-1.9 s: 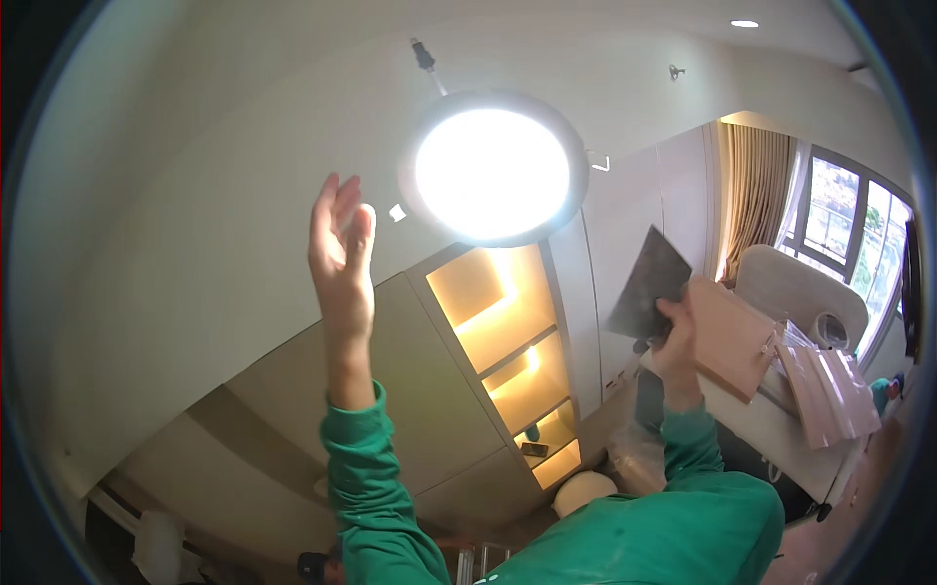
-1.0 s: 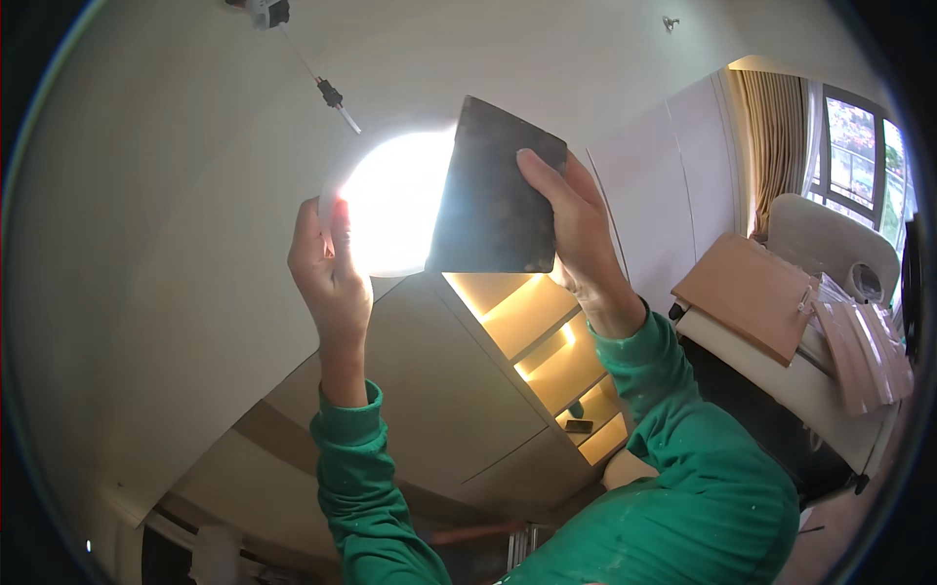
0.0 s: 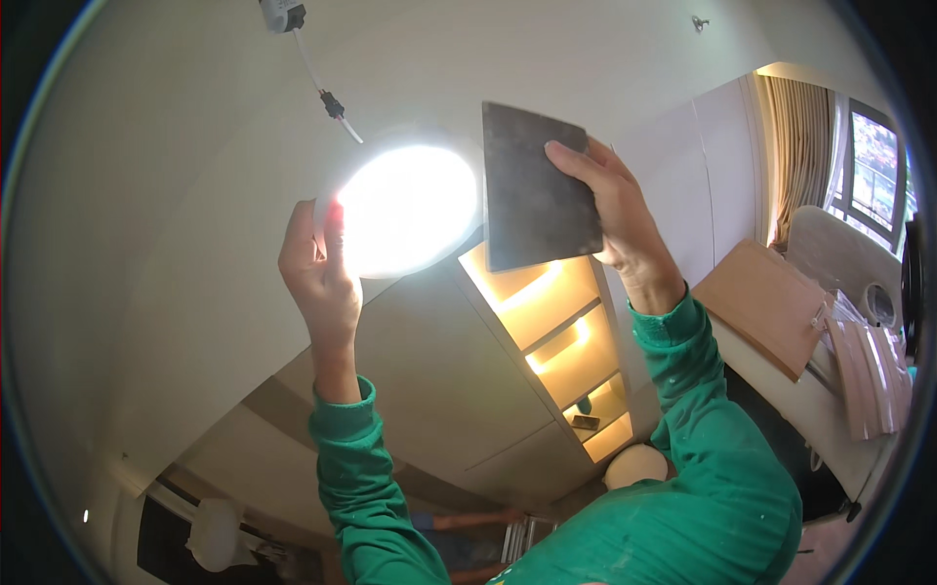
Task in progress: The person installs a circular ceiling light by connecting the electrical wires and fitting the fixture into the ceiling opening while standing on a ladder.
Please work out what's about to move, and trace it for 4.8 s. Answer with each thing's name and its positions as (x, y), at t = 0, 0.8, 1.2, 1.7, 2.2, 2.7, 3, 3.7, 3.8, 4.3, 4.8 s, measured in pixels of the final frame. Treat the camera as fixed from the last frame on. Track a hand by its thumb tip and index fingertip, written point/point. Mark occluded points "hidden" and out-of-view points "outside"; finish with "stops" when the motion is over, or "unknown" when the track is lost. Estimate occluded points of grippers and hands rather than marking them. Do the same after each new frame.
round white LED ceiling light: (406, 208) (421, 228) (431, 234) (422, 242) (435, 242) (437, 242) (427, 248) (440, 257) (438, 258) (438, 256) (422, 256)
dark metal scraper blade: (537, 187) (517, 196) (513, 197) (512, 208) (520, 188) (519, 188) (515, 186) (516, 189) (513, 189) stops
left hand: (339, 205)/(344, 214) (354, 211)/(361, 217) (367, 229)/(371, 235) (358, 233)/(366, 233) (373, 232)/(382, 231) (381, 233)/(384, 232) (366, 231)/(371, 230) (382, 243)/(384, 245) (381, 241)/(383, 244) (385, 248)/(388, 249) (363, 242)/(369, 242)
right hand: (551, 147)/(526, 135) (530, 174)/(526, 144) (526, 168)/(524, 142) (523, 155)/(508, 133) (535, 150)/(534, 142) (531, 148)/(526, 137) (531, 147)/(528, 132) (524, 151)/(523, 139) (523, 150)/(521, 137) (524, 159)/(522, 142) (533, 160)/(529, 140)

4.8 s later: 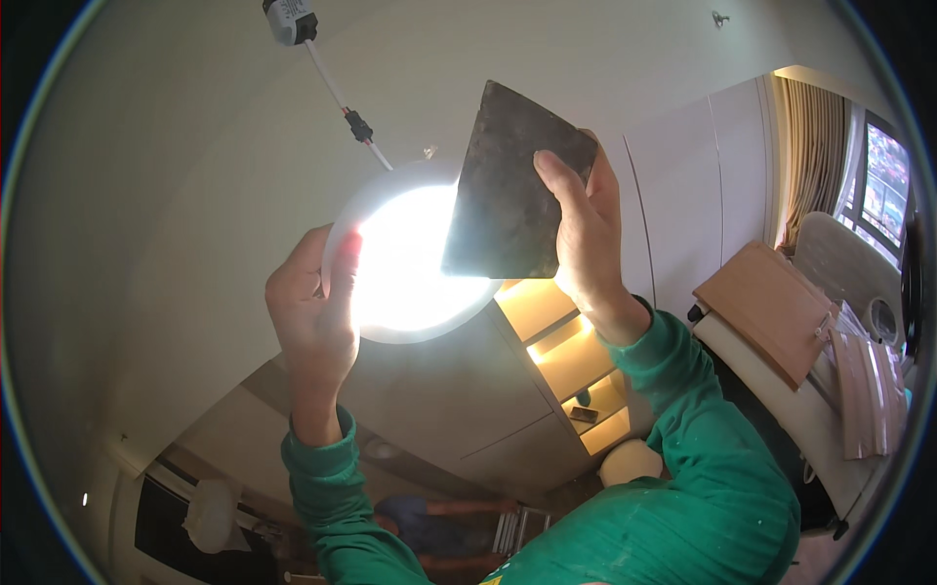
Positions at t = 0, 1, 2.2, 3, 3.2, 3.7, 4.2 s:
round white LED ceiling light: (417, 253) (396, 266) (375, 268) (371, 263) (375, 266) (387, 251) (390, 249)
dark metal scraper blade: (512, 187) (571, 188) (542, 169) (610, 351) (611, 350) (604, 359) (584, 245)
left hand: (354, 239)/(362, 237) (345, 246)/(348, 233) (320, 238)/(329, 229) (303, 227)/(327, 220) (304, 229)/(327, 215) (301, 210)/(323, 203) (303, 197)/(321, 195)
right hand: (541, 154)/(537, 132) (603, 102)/(575, 103) (466, 111)/(444, 132) (594, 302)/(599, 314) (600, 305)/(608, 313) (546, 317)/(549, 320) (539, 245)/(533, 236)

